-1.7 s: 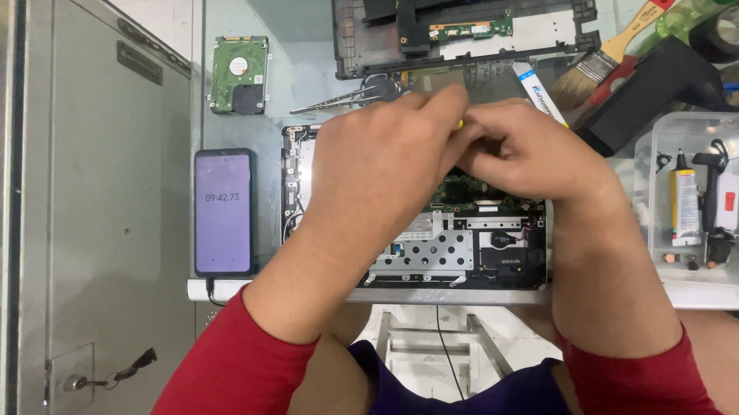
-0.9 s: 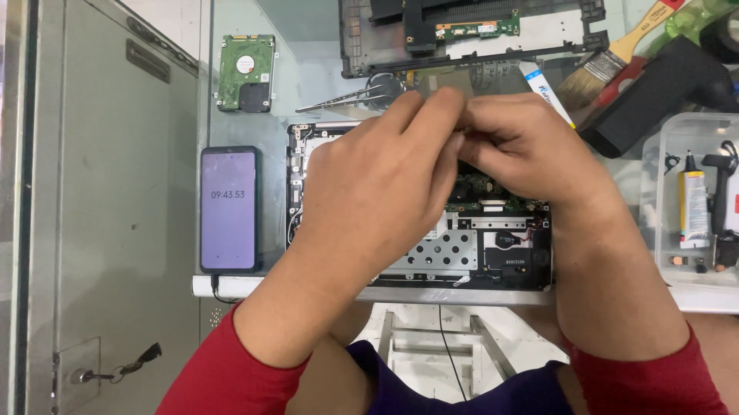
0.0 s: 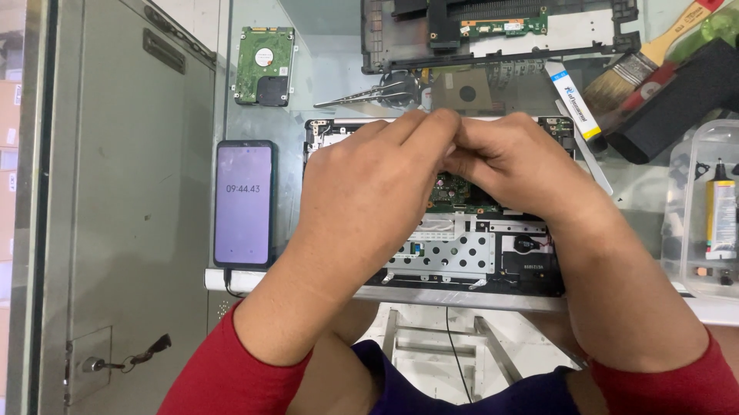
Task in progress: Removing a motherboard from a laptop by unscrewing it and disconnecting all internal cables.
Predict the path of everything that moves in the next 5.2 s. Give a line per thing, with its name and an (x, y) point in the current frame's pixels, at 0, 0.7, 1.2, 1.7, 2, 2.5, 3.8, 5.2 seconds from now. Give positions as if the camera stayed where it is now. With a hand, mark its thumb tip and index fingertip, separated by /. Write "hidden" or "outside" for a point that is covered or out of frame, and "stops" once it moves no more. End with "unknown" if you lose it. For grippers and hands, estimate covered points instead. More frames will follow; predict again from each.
yellow-capped black screwdriver: hidden (327, 123) (358, 141) (363, 117) (367, 108) (355, 114) (356, 122) (349, 126)
left hand: (419, 149)/(433, 141) (312, 113)/(312, 110) (348, 128)/(360, 105) (365, 128)/(374, 94) (363, 117)/(372, 104) (354, 126)/(358, 110) (354, 132)/(358, 118) (351, 138)/(354, 119)
right hand: (439, 161)/(440, 154) (427, 175)/(434, 168) (664, 120)/(666, 109) (586, 188)/(593, 186) (588, 173)/(581, 157) (470, 155)/(478, 150) (466, 181)/(468, 169) (432, 163)/(431, 152)

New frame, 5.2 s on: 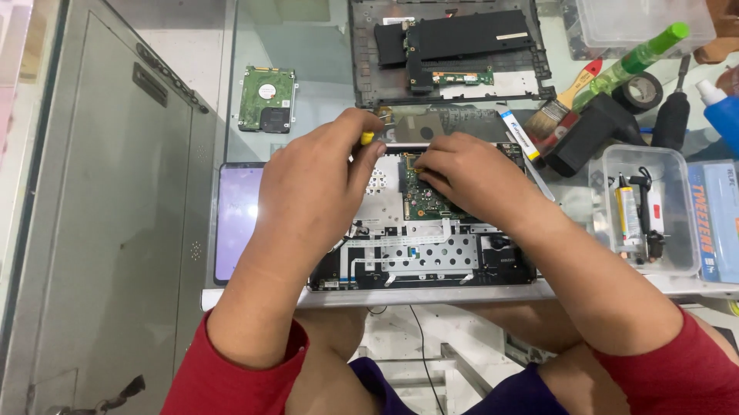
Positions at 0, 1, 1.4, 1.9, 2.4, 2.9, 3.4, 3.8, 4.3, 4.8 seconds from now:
yellow-capped black screwdriver: (371, 137) (369, 157) (370, 183) (445, 250) (455, 236) (455, 212) (454, 212) stops
left hand: (375, 145)/(372, 133) (402, 161)/(361, 159) (389, 142)/(396, 186) (454, 240)/(449, 226) (457, 231)/(456, 227) stops
right hand: (420, 177)/(418, 169) (559, 213)/(561, 209) (566, 206)/(557, 200) (486, 222)/(486, 191) (485, 224)/(480, 194) (485, 223)/(480, 194) (483, 224)/(479, 191) (484, 224)/(479, 192) (513, 192)/(514, 155) (508, 188)/(513, 158)

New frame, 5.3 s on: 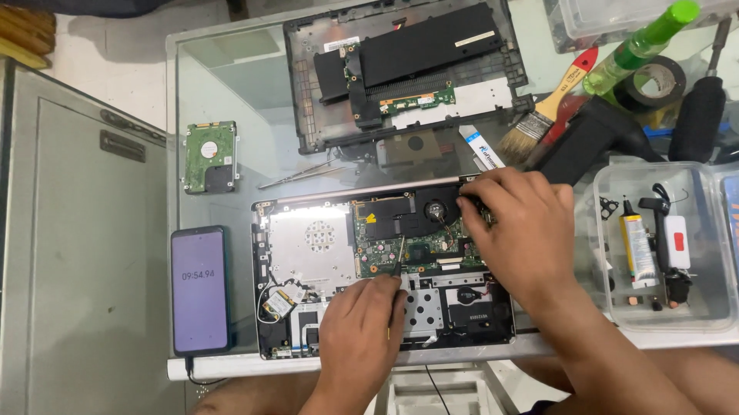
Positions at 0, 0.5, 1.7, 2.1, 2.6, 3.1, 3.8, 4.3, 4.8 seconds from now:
yellow-capped black screwdriver: (397, 274) (391, 314) (479, 164) (486, 179) (501, 160) hidden hidden hidden hidden
left hand: (402, 295)/(397, 285) (402, 304)/(398, 289) (475, 184)/(468, 153) (486, 194)/(480, 173) (474, 193)/(495, 147) (476, 191)/(471, 204) (479, 180)/(472, 180) (471, 171)/(475, 172) (458, 170)/(456, 177)
right hand: (466, 200)/(466, 193) (482, 199)/(477, 195) (496, 200)/(474, 203) (488, 208)/(477, 205) (471, 183)/(470, 190) (469, 206)/(495, 211) (468, 184)/(481, 219) (478, 199)/(494, 200) (475, 196)/(477, 193)

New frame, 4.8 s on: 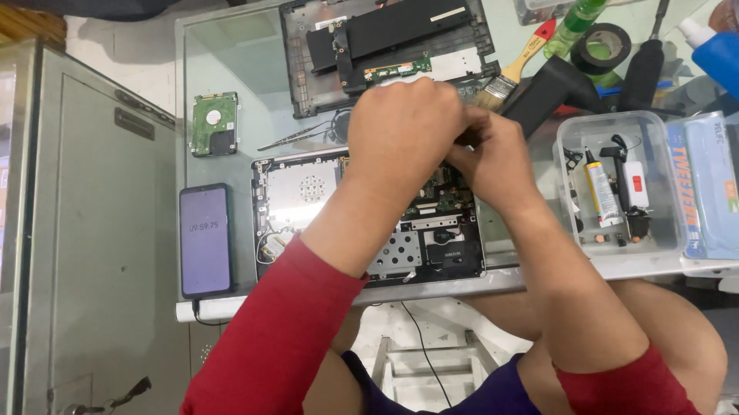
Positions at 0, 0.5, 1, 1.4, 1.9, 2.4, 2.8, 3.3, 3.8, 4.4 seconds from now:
yellow-capped black screwdriver: hidden hidden hidden hidden (428, 141) (379, 152) (342, 199) (168, 268) (273, 144) hidden
metal tweezers: (294, 137) (294, 137) (294, 137) (294, 137) (294, 137) (294, 137) (294, 137) (294, 137) (298, 132) (400, 153)
left hand: (430, 119)/(428, 125) (433, 110)/(435, 100) (432, 128)/(449, 100) (437, 129)/(449, 98) (450, 142)/(432, 131) (408, 137)/(417, 129) (368, 174)/(384, 173) (189, 246)/(189, 253) (281, 144)/(285, 125) (387, 173)/(385, 157)
right hand: (447, 147)/(448, 142) (463, 149)/(466, 159) (465, 147)/(453, 152) (449, 144)/(435, 133) (451, 147)/(435, 119) (441, 152)/(439, 146) (439, 148)/(441, 147) (448, 144)/(443, 143) (463, 151)/(440, 146) (447, 149)/(438, 145)

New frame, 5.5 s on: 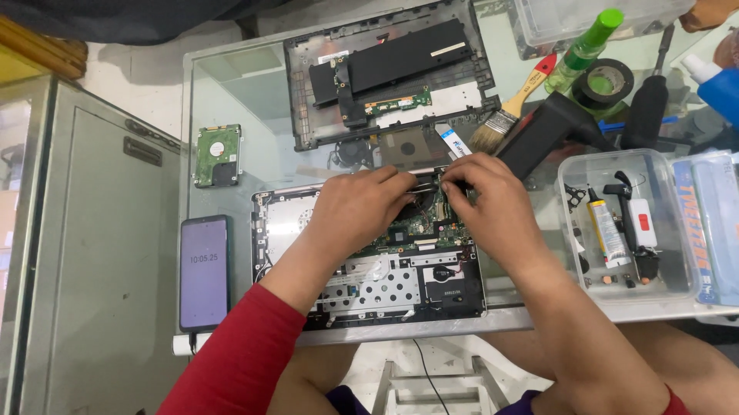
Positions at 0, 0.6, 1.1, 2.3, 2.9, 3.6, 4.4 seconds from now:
metal tweezers: (418, 189) (418, 189) (417, 189) (417, 188) (416, 188) (412, 187) (391, 185)
left hand: (407, 197)/(412, 182) (409, 196)/(414, 183) (406, 197)/(413, 183) (409, 194)/(410, 187) (405, 193)/(409, 186) (404, 191)/(409, 183) (400, 195)/(380, 188)

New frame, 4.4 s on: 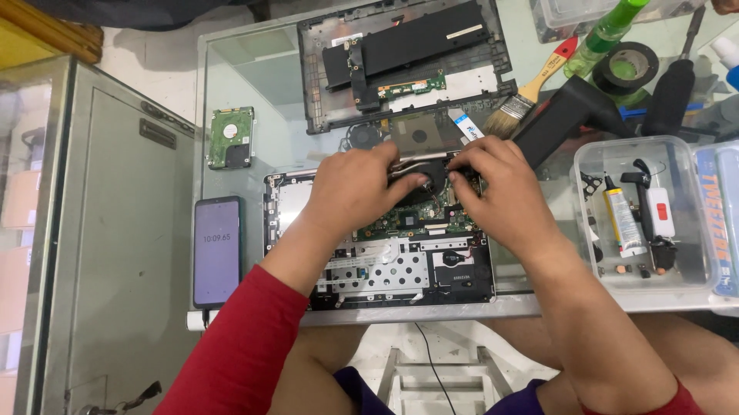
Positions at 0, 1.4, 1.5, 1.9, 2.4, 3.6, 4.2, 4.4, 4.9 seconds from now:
yellow-capped black screwdriver: hidden (363, 191) (368, 201) (387, 243) hidden hidden hidden hidden hidden
metal tweezers: (404, 167) (377, 175) (382, 182) (409, 226) (417, 219) hidden hidden hidden hidden
left hand: (412, 177)/(393, 171) (387, 201)/(370, 165) (383, 196)/(370, 188) (409, 236)/(415, 218) (412, 224)/(409, 216) (411, 224)/(411, 222) stops
right hand: (456, 175)/(451, 168) (466, 186)/(454, 172) (480, 190)/(463, 178) (483, 242)/(471, 228) (459, 263)/(451, 243) (450, 266)/(443, 233) stops

